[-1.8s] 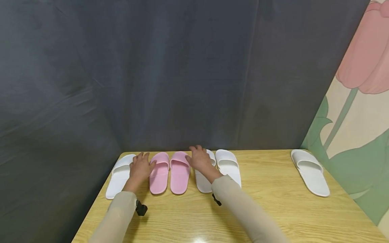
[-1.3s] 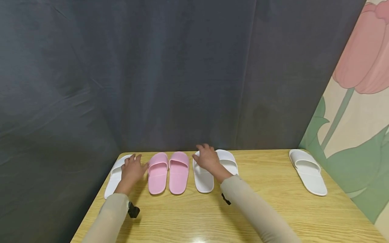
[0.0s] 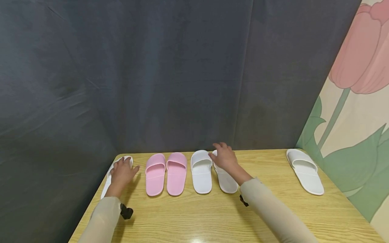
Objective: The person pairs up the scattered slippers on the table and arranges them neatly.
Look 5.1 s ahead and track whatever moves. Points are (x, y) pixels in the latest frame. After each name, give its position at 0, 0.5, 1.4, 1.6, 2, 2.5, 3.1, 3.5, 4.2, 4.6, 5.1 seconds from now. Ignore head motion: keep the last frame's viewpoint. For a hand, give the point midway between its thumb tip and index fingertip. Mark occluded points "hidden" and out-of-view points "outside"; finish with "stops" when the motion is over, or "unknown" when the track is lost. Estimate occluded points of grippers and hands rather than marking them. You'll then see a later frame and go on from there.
left hand: (138, 162) (135, 164) (131, 166) stops
right hand: (216, 149) (225, 149) (248, 151) (255, 151) (264, 152) (274, 152) (290, 155) (300, 157) stops

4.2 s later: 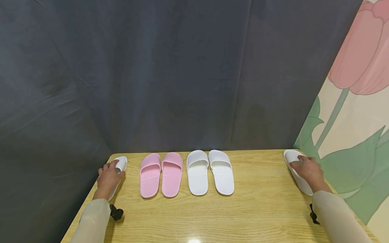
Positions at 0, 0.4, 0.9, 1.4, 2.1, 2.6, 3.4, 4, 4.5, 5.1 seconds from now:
white slipper: (301, 172) (302, 172) (301, 172) (301, 171) (301, 171) (300, 171) (300, 171) (296, 170) stops
right hand: (301, 160) (300, 160) (299, 159) (297, 157) (296, 158) (295, 159) (296, 158) (294, 156) (290, 154) (290, 154)

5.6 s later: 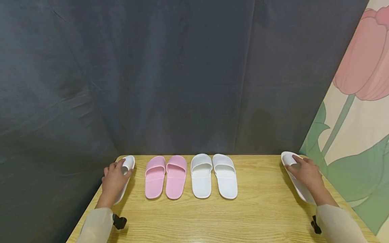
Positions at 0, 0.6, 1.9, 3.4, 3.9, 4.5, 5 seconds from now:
white slipper: (120, 180) (123, 179) (134, 178) (149, 176) (154, 176) (159, 176) (162, 176)
white slipper: (299, 178) (297, 178) (295, 181) (289, 179) (287, 179) stops
left hand: (132, 164) (134, 163) (146, 161) (161, 159) (166, 159) (171, 159) (174, 159)
right hand: (295, 161) (293, 161) (290, 163) (284, 163) (282, 162) stops

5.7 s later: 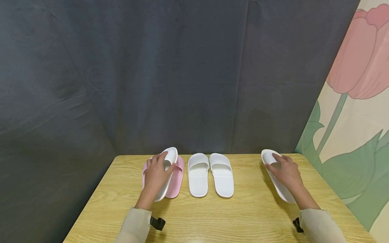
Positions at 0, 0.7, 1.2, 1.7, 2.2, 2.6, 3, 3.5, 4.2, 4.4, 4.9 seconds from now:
white slipper: (163, 175) (169, 175) (174, 175) (179, 174) (186, 174) (190, 173) (194, 173) (198, 174) (203, 174) (205, 174) (208, 174)
left hand: (176, 158) (181, 158) (186, 158) (192, 158) (199, 158) (203, 157) (207, 157) (211, 157) (215, 158) (217, 158) (221, 158)

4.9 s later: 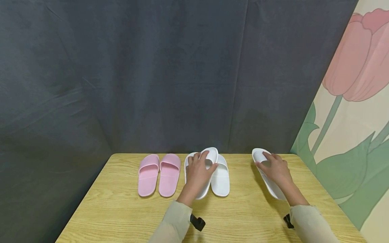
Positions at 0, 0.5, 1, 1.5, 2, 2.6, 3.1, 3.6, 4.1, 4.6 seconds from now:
white slipper: (204, 173) (208, 173) (212, 174) (218, 173) (224, 173) (232, 173) (236, 173) (240, 174) stops
left hand: (217, 157) (221, 157) (225, 158) (231, 157) (238, 157) (245, 157) (249, 157) (253, 158) (253, 159) (253, 161)

